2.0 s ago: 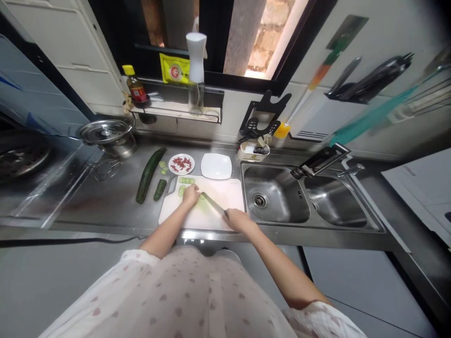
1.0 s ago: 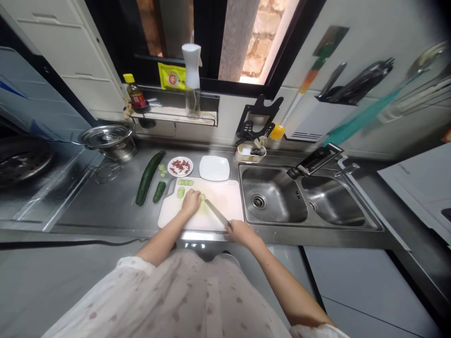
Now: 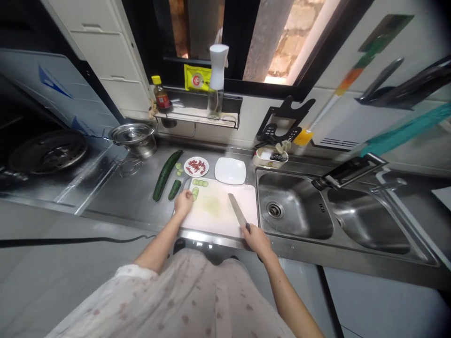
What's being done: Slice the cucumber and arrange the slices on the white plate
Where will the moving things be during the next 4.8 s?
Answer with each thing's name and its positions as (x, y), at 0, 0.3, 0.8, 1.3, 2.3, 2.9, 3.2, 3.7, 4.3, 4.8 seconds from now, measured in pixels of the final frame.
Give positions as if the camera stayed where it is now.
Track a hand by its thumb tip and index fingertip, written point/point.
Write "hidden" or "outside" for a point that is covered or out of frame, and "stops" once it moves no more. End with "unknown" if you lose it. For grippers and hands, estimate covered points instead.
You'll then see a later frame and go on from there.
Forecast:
kitchen knife with black handle: (238, 212) (238, 212) (238, 212) (238, 212) (229, 218) (229, 220) (229, 219) (228, 215) stops
cucumber slice: (206, 184) (206, 184) (206, 184) (206, 184) (215, 201) stops
left hand: (190, 196)/(192, 194) (191, 196)/(191, 196) (202, 186)/(202, 182) (204, 184)/(204, 182) (211, 198)/(212, 195) stops
right hand: (243, 226)/(246, 230) (243, 226)/(246, 231) (243, 226)/(246, 231) (243, 227)/(246, 231) (234, 232)/(237, 235) (235, 234)/(238, 237) (236, 234)/(239, 237) (234, 229)/(236, 232) (236, 232)/(238, 235) (235, 228)/(237, 232)

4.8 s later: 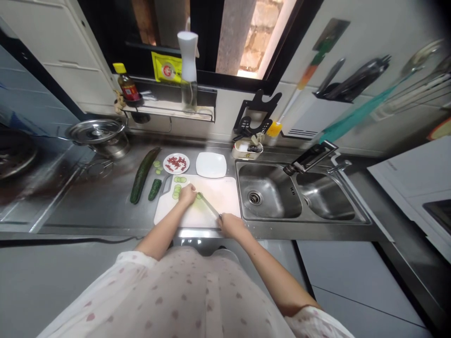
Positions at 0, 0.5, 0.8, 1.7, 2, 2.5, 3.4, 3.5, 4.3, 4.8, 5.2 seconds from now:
kitchen knife with black handle: (211, 207) (211, 207) (212, 207) (212, 207) (214, 211) (220, 218) (224, 204) stops
cucumber slice: (199, 195) (199, 195) (199, 195) (198, 196) (199, 196) (200, 195) (177, 198) (177, 198) hidden hidden hidden
cucumber slice: (184, 180) (184, 180) (184, 180) (184, 180) (184, 180) (184, 180) (184, 180) (184, 180) (184, 180) (184, 179) (193, 186)
left hand: (196, 192)/(194, 190) (196, 193)/(194, 190) (196, 192)/(194, 190) (195, 192)/(194, 190) (196, 194)/(197, 191) (197, 195)/(198, 194) (176, 197)/(175, 197) (174, 197)/(174, 197) (178, 188)/(177, 184) (183, 180)/(182, 179) (189, 184)/(191, 183)
right hand: (219, 219)/(221, 222) (219, 219)/(221, 221) (220, 219)/(222, 221) (220, 220)/(222, 222) (223, 225)/(224, 226) (227, 228)/(230, 231) (228, 216)/(231, 221) stops

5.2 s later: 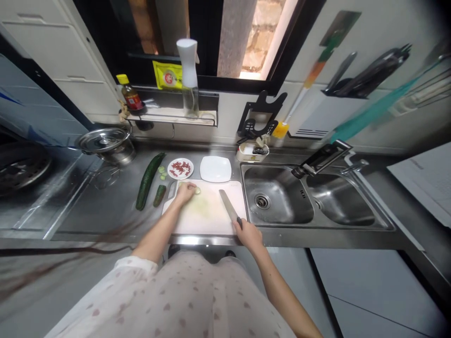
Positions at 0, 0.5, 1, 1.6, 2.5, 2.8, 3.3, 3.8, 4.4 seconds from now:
kitchen knife with black handle: (230, 208) (228, 209) (217, 217) (217, 216) (216, 215) (215, 214) stops
cucumber slice: (197, 191) (202, 200) stops
right hand: (235, 221)/(239, 225) (233, 222)/(238, 225) (223, 230)/(228, 231) (224, 229)/(228, 230) (224, 230)/(226, 229) (223, 228)/(225, 228) (223, 229)/(225, 228) (222, 226)/(224, 226) (222, 224)/(223, 225)

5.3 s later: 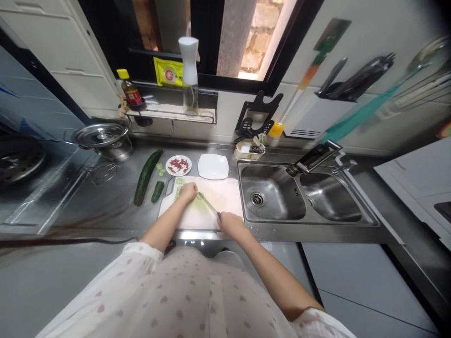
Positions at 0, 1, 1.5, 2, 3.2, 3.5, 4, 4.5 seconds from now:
kitchen knife with black handle: (211, 207) (213, 210) (218, 213) (224, 204) stops
cucumber slice: (199, 195) (200, 196) (200, 196) (201, 195) (178, 200) (178, 200) (178, 202) hidden
left hand: (196, 192)/(196, 191) (196, 192)/(196, 191) (195, 191)/(196, 190) (200, 194)/(199, 194) (174, 200)/(174, 196) (174, 201)/(175, 198) (175, 201)/(175, 200) (180, 185)/(179, 181)
right hand: (220, 219)/(221, 220) (220, 223)/(222, 224) (226, 228)/(228, 228) (228, 219)/(229, 223) stops

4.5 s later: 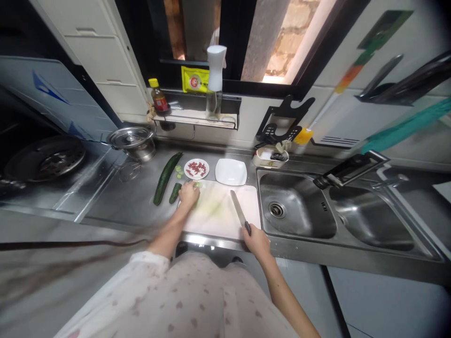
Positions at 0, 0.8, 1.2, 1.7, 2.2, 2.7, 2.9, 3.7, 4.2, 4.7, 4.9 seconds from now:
kitchen knife with black handle: (240, 210) (240, 210) (235, 215) (230, 219) (228, 219) (228, 217) stops
cucumber slice: (199, 186) (210, 192) (216, 202) stops
left hand: (196, 189)/(195, 185) (205, 192)/(207, 189) (213, 197)/(216, 196) stops
right hand: (244, 228)/(246, 231) (244, 227)/(246, 230) (242, 232)/(244, 234) (238, 236)/(240, 237) (238, 234)/(240, 235) (237, 232)/(240, 234) stops

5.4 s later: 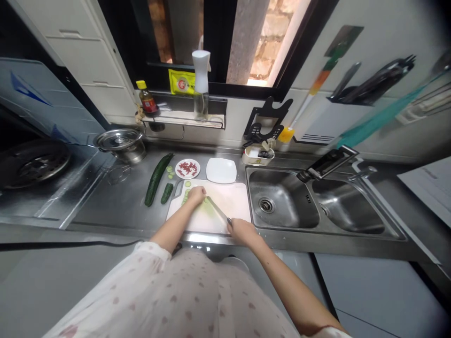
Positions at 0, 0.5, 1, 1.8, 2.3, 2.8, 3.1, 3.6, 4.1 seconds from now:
kitchen knife with black handle: (219, 210) (224, 218) (232, 214) (232, 211) (232, 211) (235, 212) (234, 212) (230, 215) (221, 215)
cucumber slice: (206, 198) (208, 199) (209, 199) (184, 206) (184, 208) (184, 208) (184, 208) hidden hidden
cucumber slice: (187, 184) (187, 184) (187, 184) (187, 184) (187, 184) (188, 183) (191, 185) (207, 199) (206, 198)
left hand: (203, 196)/(204, 194) (205, 196)/(206, 198) (207, 198)/(206, 198) (182, 207)/(181, 207) (183, 195)/(182, 192) (188, 185)/(187, 182) (189, 184)/(189, 182) (205, 194)/(208, 194) (203, 194)/(204, 194)
right hand: (229, 225)/(231, 227) (233, 233)/(235, 235) (238, 228)/(239, 232) (237, 224)/(240, 228) (237, 225)/(240, 228) (239, 227)/(242, 231) (239, 227)/(242, 231) (236, 229)/(239, 233) (228, 229)/(231, 232)

